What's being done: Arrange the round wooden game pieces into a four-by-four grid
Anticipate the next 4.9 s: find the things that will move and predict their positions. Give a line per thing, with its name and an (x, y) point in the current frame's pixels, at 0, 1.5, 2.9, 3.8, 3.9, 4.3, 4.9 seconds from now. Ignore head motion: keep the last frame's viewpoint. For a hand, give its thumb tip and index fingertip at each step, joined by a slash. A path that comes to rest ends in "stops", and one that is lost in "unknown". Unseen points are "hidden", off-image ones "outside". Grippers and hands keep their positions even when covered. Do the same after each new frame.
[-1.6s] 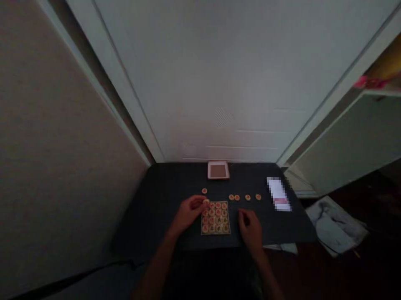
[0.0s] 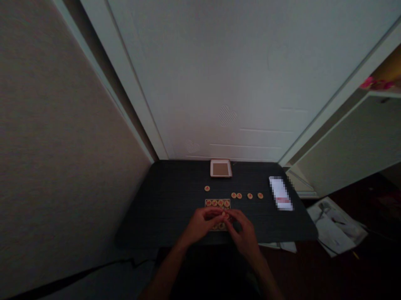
round wooden game piece: (224, 215) (214, 225) stops
round wooden game piece: (250, 196) (250, 196) (249, 196) (238, 209) stops
left hand: (224, 218)/(226, 214) (208, 218)/(212, 215) (204, 206)/(206, 201) (202, 206)/(204, 203) stops
right hand: (226, 222)/(223, 212) (217, 224)/(216, 226) (248, 199)/(248, 197) (241, 211)/(237, 203) (242, 210)/(237, 203) (236, 210)/(236, 204) (239, 207)/(237, 206)

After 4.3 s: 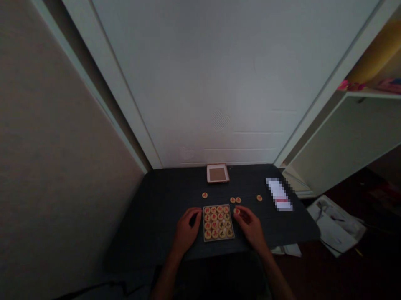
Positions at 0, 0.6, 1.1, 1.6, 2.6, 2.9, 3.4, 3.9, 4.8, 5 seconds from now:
round wooden game piece: (237, 212) (236, 213) (237, 210) (236, 216) (225, 218) (228, 219) (220, 222) stops
left hand: (200, 215)/(203, 213) (200, 215)/(203, 212) (200, 214)/(203, 213) (200, 216)/(202, 213) (220, 221)/(222, 218) (208, 226)/(212, 220) (210, 231)/(216, 225) (211, 232)/(216, 224) (208, 226)/(210, 216) (202, 212)/(204, 204)
right hand: (236, 215)/(235, 209) (239, 212)/(237, 211) (236, 217)/(236, 207) (236, 221)/(236, 213) (228, 221)/(228, 219) (231, 220)/(229, 221) (225, 224)/(223, 223) (226, 227)/(223, 225) (234, 230)/(230, 223) (247, 221)/(244, 214)

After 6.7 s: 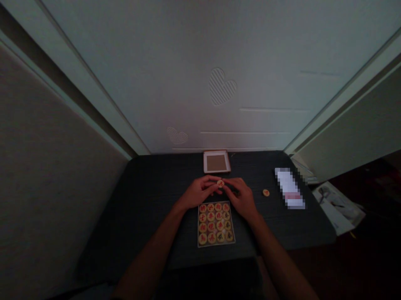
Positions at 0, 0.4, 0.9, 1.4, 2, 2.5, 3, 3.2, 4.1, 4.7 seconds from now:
round wooden game piece: (221, 183) (221, 183) (221, 185) (221, 183) (222, 185) (226, 184) (233, 199) (230, 210) (227, 214) (226, 215)
left hand: (220, 186)/(222, 181) (220, 187)/(221, 182) (220, 186)/(221, 183) (219, 186)/(220, 182) (215, 183)/(215, 180) (215, 183)/(216, 182) (226, 205)/(228, 198) (229, 207)/(229, 202) (227, 205)/(229, 202) (222, 201)/(224, 199)
right hand: (225, 188)/(222, 181) (225, 189)/(221, 181) (224, 190)/(221, 184) (225, 189)/(222, 183) (226, 189)/(223, 186) (227, 188)/(225, 183) (236, 202)/(234, 200) (234, 213)/(232, 211) (228, 213)/(227, 212) (240, 209)/(237, 209)

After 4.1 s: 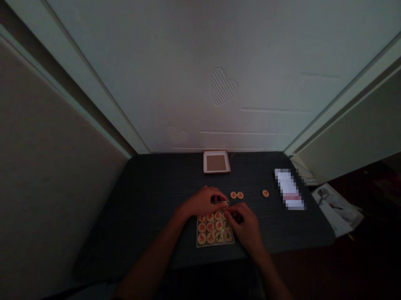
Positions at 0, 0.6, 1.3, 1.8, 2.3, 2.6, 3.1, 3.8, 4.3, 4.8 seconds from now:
round wooden game piece: (265, 193) (265, 193) (251, 190) (241, 188) (221, 187) (222, 187) stops
left hand: (226, 206)/(228, 203) (221, 201)/(224, 199) (221, 198)/(224, 197) (220, 189)/(222, 190) (222, 190)/(223, 187) (222, 189)/(224, 187) (223, 193)/(224, 184) (222, 190)/(224, 186) (222, 193)/(225, 188) (222, 192)/(224, 185)
right hand: (227, 213)/(226, 213) (239, 209)/(236, 210) (260, 199)/(259, 192) (244, 194)/(240, 184) (224, 195)/(220, 186) (227, 193)/(223, 185) (228, 192)/(225, 185) (227, 193)/(225, 187) (229, 193)/(226, 191) (228, 193)/(226, 186)

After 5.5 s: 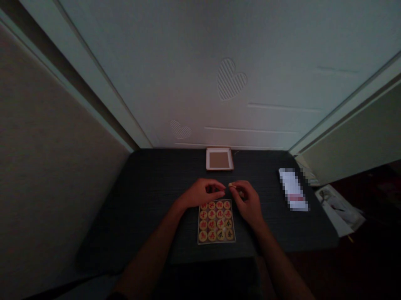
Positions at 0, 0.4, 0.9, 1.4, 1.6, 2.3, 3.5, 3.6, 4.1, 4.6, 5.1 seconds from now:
round wooden game piece: (231, 186) (236, 189) (237, 222) (229, 223) stops
round wooden game piece: (242, 194) (242, 194) (242, 194) (242, 194) (242, 194) (242, 194) (225, 184) stops
left hand: (224, 194)/(225, 190) (225, 212)/(228, 198) (229, 218)/(229, 201) (229, 217)/(228, 202) (228, 216)/(228, 202) (227, 210)/(228, 200) (222, 184)/(224, 184) (222, 185)/(223, 184) (222, 185)/(224, 180) (223, 185)/(225, 181) (222, 188)/(222, 184)
right hand: (233, 189)/(232, 187) (237, 189)/(238, 188) (238, 224)/(237, 223) (230, 224)/(229, 227) (230, 223)/(230, 228) (231, 228)/(232, 223) (226, 190)/(224, 180) (224, 191)/(221, 181) (226, 188)/(224, 180) (227, 188)/(225, 181) (227, 188)/(226, 183)

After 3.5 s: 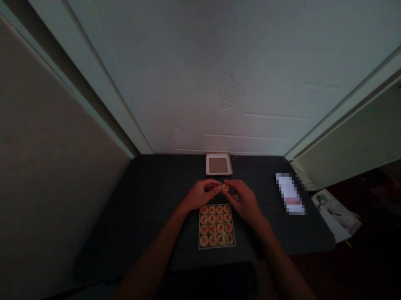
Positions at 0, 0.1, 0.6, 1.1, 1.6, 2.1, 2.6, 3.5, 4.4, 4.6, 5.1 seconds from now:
left hand: (222, 188)/(224, 188) (223, 189)/(223, 188) (223, 189)/(224, 185) (224, 190)/(225, 186) (222, 192)/(222, 188) (222, 192)/(222, 188) (223, 191)/(225, 184) (222, 189)/(225, 185) (217, 181)/(218, 178) (223, 188)/(222, 185) (224, 193)/(222, 190)

